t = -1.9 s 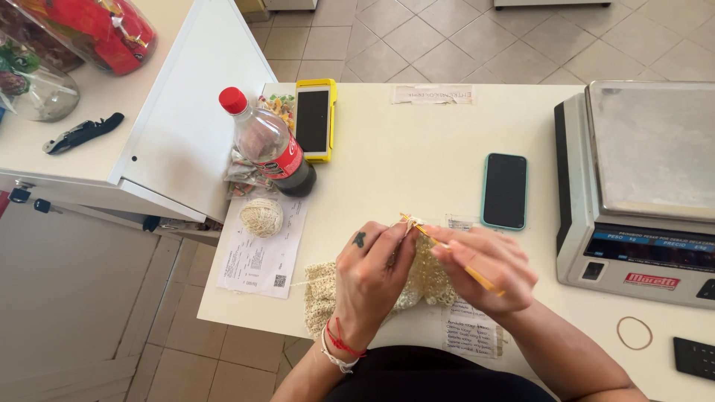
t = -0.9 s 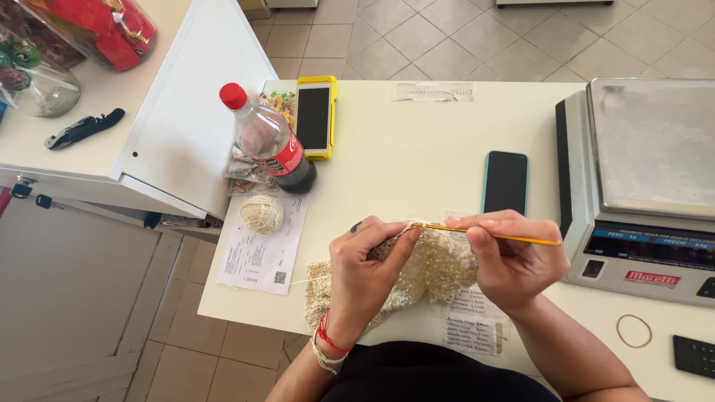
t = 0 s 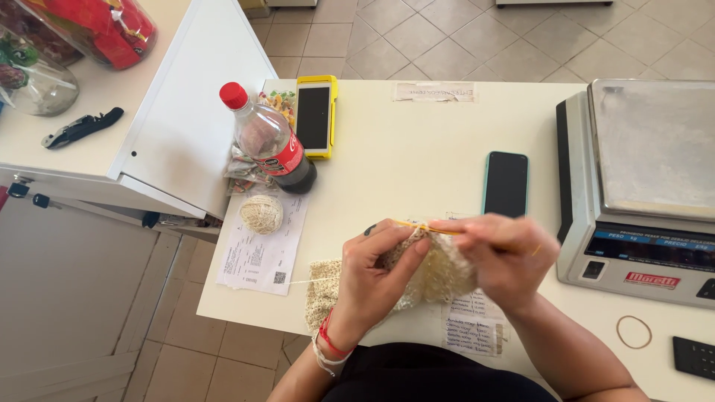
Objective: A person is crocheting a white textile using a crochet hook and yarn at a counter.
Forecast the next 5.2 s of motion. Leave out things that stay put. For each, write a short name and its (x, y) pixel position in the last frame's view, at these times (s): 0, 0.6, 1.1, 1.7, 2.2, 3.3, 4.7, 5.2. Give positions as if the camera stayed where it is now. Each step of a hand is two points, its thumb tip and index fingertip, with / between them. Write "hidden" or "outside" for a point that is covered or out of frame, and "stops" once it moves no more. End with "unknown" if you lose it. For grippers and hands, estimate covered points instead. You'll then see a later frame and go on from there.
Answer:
orange crochet hook: (467, 234) (474, 225) (472, 217) (471, 198) (472, 222) (458, 207) (488, 203) (452, 210)
left hand: (426, 242)/(424, 242) (412, 225)/(409, 223) (427, 243)/(428, 239) (427, 256)/(431, 256) (419, 229)/(409, 231) (411, 216)/(410, 213) (430, 259)/(431, 266) (435, 252)/(426, 253)
right hand: (459, 240)/(462, 237) (464, 215)/(478, 215) (480, 214)/(481, 208) (481, 182)/(481, 191) (464, 220)/(476, 221) (458, 200)/(464, 202) (499, 193)/(499, 192) (463, 191)/(467, 199)

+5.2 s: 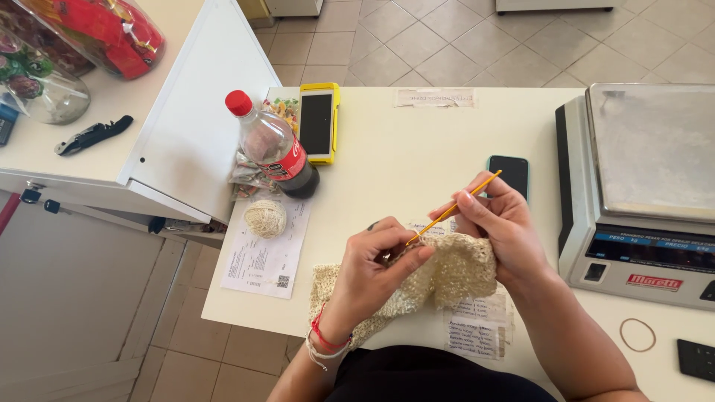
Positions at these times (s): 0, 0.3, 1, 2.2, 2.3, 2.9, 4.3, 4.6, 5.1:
orange crochet hook: (449, 211) (433, 207) (429, 199) (422, 209) (422, 208) (465, 203) (462, 223) (444, 238) (483, 209)
left hand: (433, 253)/(424, 253) (396, 243)/(397, 238) (423, 258)/(415, 224) (405, 253)/(386, 257) (406, 255)/(387, 267) (410, 238)/(410, 231) (411, 229)/(409, 221) (418, 230)/(416, 223) (430, 270)/(434, 271)
right hand: (460, 193)/(464, 200) (436, 193)/(439, 201) (430, 187)/(435, 196) (427, 199)/(431, 203) (426, 200)/(430, 204) (475, 193)/(479, 191) (466, 217)/(471, 215) (437, 239)/(434, 250) (495, 200)/(490, 201)

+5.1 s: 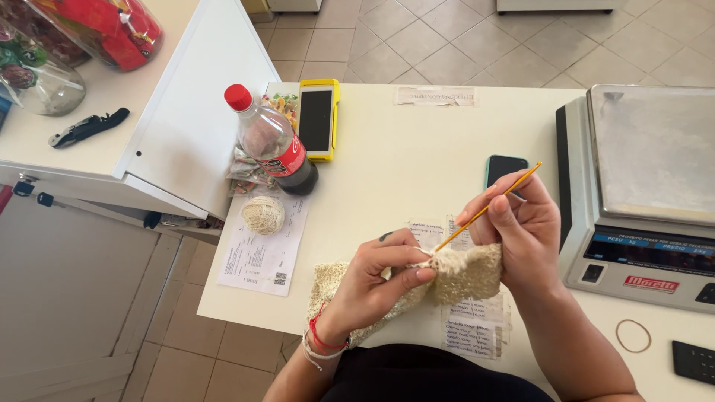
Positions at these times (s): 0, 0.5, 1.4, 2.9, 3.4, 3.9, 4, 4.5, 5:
orange crochet hook: (486, 209) (479, 207) (449, 207) (465, 195) (480, 233) (507, 223) (501, 214) (443, 250) (497, 205)
cream-white crocheted textile: (413, 290) (414, 292) (410, 284) (404, 272) (406, 279) (416, 279) (417, 279) (409, 284) (416, 286)
left hand: (432, 270)/(435, 271) (430, 270)/(434, 277) (428, 252)/(414, 232) (413, 234)/(421, 234) (420, 240)/(424, 233) (424, 247)/(428, 243) (426, 248)/(430, 240) (419, 231)/(420, 225) (430, 257)/(439, 254)
right hand: (499, 201)/(494, 201) (487, 192)/(485, 193) (451, 188)/(440, 203) (474, 176)/(477, 177) (471, 227)/(485, 233) (520, 218)/(526, 216) (520, 206)/(518, 205) (438, 254)/(452, 247) (514, 198)/(506, 194)

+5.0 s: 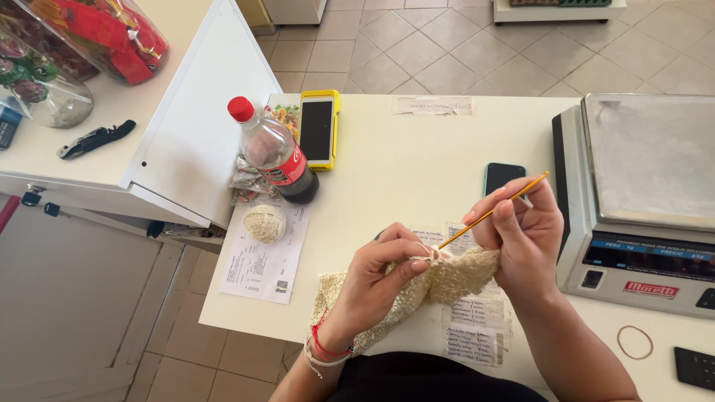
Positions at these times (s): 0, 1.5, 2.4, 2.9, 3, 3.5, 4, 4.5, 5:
orange crochet hook: (492, 211) (467, 225) (448, 239) (474, 214) (474, 213) (466, 204) (471, 205) (450, 216) (412, 194)
cream-white crocheted textile: (413, 290) (407, 280) (401, 281) (407, 288) (408, 288) (408, 284) (409, 284) (410, 285) (399, 279)
left hand: (427, 262)/(436, 259) (420, 243)/(411, 238) (414, 240)/(414, 225) (415, 259)/(415, 264) (416, 259)/(417, 266) (416, 250)/(418, 248) (418, 250)/(420, 245) (422, 243)/(418, 237) (385, 221)/(388, 223)
right hand: (507, 204)/(500, 200) (472, 223)/(479, 223) (451, 244)/(445, 255) (490, 204)/(487, 205) (490, 201)/(486, 204) (480, 189)/(478, 198) (485, 190)/(485, 201) (463, 200)/(468, 204) (438, 253)/(443, 248)

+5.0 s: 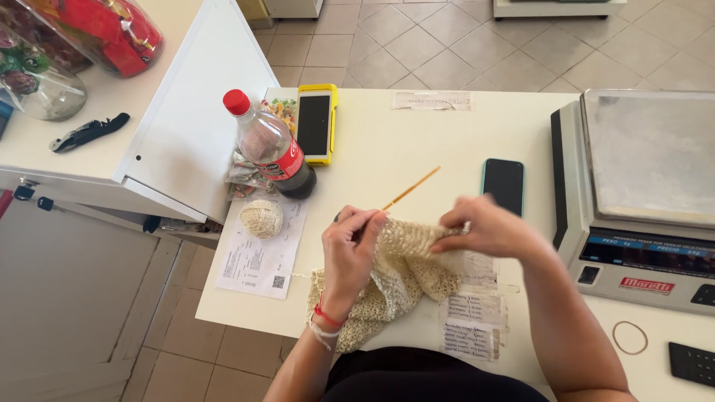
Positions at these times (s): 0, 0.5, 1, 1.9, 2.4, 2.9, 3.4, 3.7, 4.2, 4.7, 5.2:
orange crochet hook: (410, 189) (410, 190) (426, 195) (488, 207) (464, 257) (496, 218) (449, 258) (487, 224) (494, 208) (493, 209) (471, 217)
cream-white crocheted textile: (397, 275) (404, 268) (402, 276) (408, 275) (407, 286) (416, 294) (411, 297) (421, 293) (426, 292) (424, 291) (415, 290)
left hand: (383, 216)/(386, 218) (384, 214)/(390, 216) (412, 244)/(397, 221) (412, 239)/(412, 238) (415, 242)/(414, 239) (423, 258)/(428, 246) (421, 247)/(424, 226) (430, 265)/(432, 269) (433, 266)/(439, 278) (424, 258)/(424, 276) (425, 253)/(415, 257)
right hand: (436, 248)/(441, 244) (451, 220)/(454, 188) (414, 198)/(405, 203) (465, 208)/(487, 201) (433, 243)/(443, 254) (490, 216)/(506, 209) (435, 264)/(446, 263) (477, 224)/(491, 220) (495, 205)/(497, 199) (495, 207)/(502, 198) (467, 213)/(482, 214)

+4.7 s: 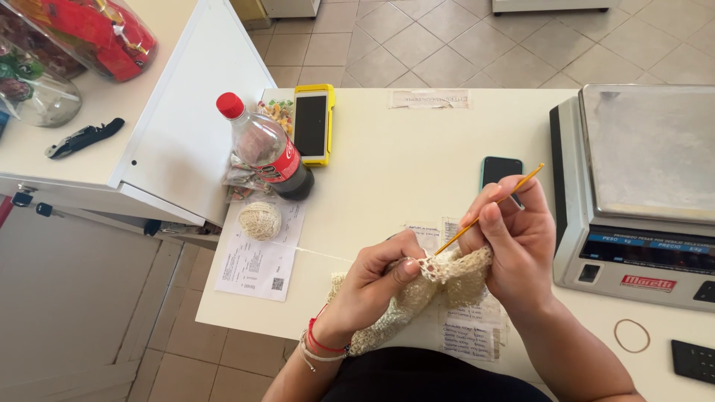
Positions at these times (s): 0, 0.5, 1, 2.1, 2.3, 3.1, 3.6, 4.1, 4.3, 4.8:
orange crochet hook: (487, 210) (465, 218) (483, 242) (458, 258) (440, 256) (481, 213) (459, 219) (463, 252) (434, 263) (470, 216)
cream-white crocheted textile: (419, 294) (410, 292) (411, 291) (403, 290) (402, 295) (418, 299) (406, 289) (403, 289) (398, 294) (406, 287)
left hand: (418, 261)/(419, 278) (420, 255)/(410, 260) (417, 250)/(410, 252) (410, 240)/(404, 232) (415, 246)/(416, 225) (428, 276)/(435, 284) (420, 252)/(408, 247) (416, 244)/(402, 245) (414, 243)/(404, 242) (412, 248)/(410, 246)
right hand: (489, 208)/(497, 199) (462, 214)/(477, 215) (470, 238)/(490, 239) (446, 254)/(459, 257) (436, 261)/(438, 255) (488, 204)/(488, 202) (459, 208)/(471, 210) (440, 245)/(457, 251) (420, 252)/(425, 263) (472, 203)/(481, 205)

